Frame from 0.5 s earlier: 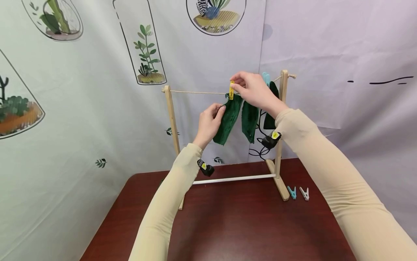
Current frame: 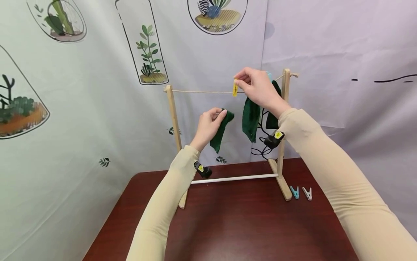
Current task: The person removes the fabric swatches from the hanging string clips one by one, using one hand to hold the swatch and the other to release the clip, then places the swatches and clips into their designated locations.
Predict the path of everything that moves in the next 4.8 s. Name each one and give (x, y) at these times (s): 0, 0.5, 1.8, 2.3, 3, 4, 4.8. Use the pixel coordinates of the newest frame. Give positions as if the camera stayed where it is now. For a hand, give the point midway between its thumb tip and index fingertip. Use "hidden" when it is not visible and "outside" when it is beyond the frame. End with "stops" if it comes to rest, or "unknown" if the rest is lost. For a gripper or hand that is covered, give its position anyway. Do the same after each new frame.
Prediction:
yellow clothespin: (235, 88) (241, 79) (288, 103) (303, 118) (322, 148) (320, 176) (319, 186)
green fabric swatch: (221, 130) (213, 138) (152, 156) (135, 173) (136, 187) (147, 201) (148, 202)
left hand: (224, 112) (213, 122) (144, 142) (126, 158) (128, 176) (140, 192) (143, 196)
right hand: (233, 78) (241, 69) (292, 94) (308, 110) (328, 143) (321, 169) (319, 179)

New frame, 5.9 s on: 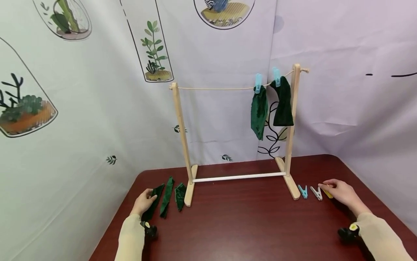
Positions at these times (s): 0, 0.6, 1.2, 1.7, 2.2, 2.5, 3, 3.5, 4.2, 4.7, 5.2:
left hand: (149, 196) (149, 196) (149, 195) (148, 196) (143, 180) (149, 167) (164, 145) (185, 134) (212, 128) (230, 122) (242, 113)
right hand: (323, 186) (325, 184) (326, 184) (329, 184) (335, 174) (338, 161) (340, 134) (333, 112) (309, 97) (292, 87) (274, 74)

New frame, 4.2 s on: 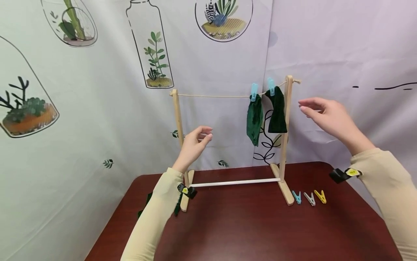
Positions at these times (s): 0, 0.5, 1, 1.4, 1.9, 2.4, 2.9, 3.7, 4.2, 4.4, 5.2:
long green fabric swatch: (255, 120) (255, 120) (255, 120) (255, 120) (256, 118) (259, 120) (257, 121) (253, 122) (251, 121) (250, 121) (245, 138)
blue clothespin: (254, 92) (254, 92) (254, 92) (254, 92) (254, 93) (253, 94) (254, 96) (254, 97) (255, 90) (257, 86) (268, 89)
left hand: (210, 133) (227, 127) (239, 119) (248, 114) (254, 113) (256, 118) (254, 121) (249, 120) (245, 121) (244, 122) (240, 133)
right hand: (301, 105) (285, 96) (269, 84) (259, 80) (253, 84) (248, 84) (249, 84) (250, 85) (253, 78) (255, 73) (268, 73)

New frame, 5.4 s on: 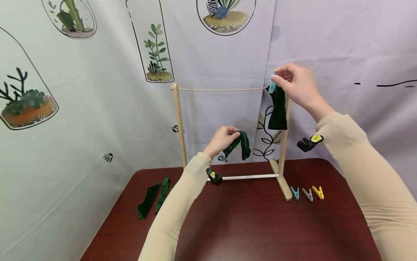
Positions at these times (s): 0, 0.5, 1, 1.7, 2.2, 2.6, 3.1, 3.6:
long green fabric swatch: (241, 138) (231, 146) (220, 151) (193, 158) (164, 165) (142, 181) (123, 200) (125, 216)
blue clothespin: (272, 87) (279, 94) (292, 107) (312, 130) (325, 148) (331, 158) (341, 176) (341, 193)
left hand: (239, 134) (229, 141) (215, 146) (188, 153) (158, 162) (138, 177) (116, 196) (118, 212)
right hand: (272, 72) (278, 81) (292, 95) (314, 119) (327, 138) (334, 150) (341, 167) (338, 184)

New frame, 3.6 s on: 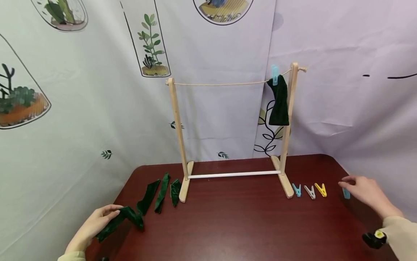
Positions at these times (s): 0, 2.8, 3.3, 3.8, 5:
long green fabric swatch: (123, 215) (123, 234) (124, 229) (125, 224) (123, 225)
blue clothespin: (346, 192) (338, 200) stops
left hand: (116, 211) (123, 229) unknown
right hand: (343, 182) (332, 191) (332, 191) (336, 185) (338, 100)

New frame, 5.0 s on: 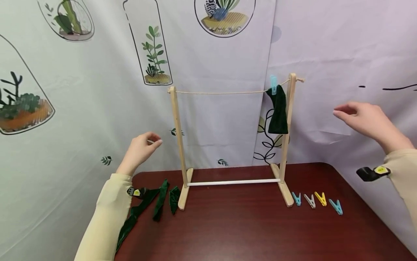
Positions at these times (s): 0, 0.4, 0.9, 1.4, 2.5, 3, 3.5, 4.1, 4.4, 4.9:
dark green fabric swatch: (278, 110) (278, 110) (278, 110) (278, 110) (280, 111) (279, 112) (275, 113) (270, 112) (269, 114) (258, 119)
light blue clothespin: (274, 85) (274, 85) (274, 85) (274, 85) (274, 88) (275, 88) (274, 88) (271, 84) (275, 78) (282, 76)
left hand: (157, 140) (185, 135) (223, 125) (247, 111) (273, 101) (272, 97) (267, 97) (264, 94) (265, 94) (259, 94)
right hand: (335, 109) (315, 83) (297, 62) (276, 68) (267, 76) (268, 75) (268, 76) (269, 73) (274, 64) (280, 62)

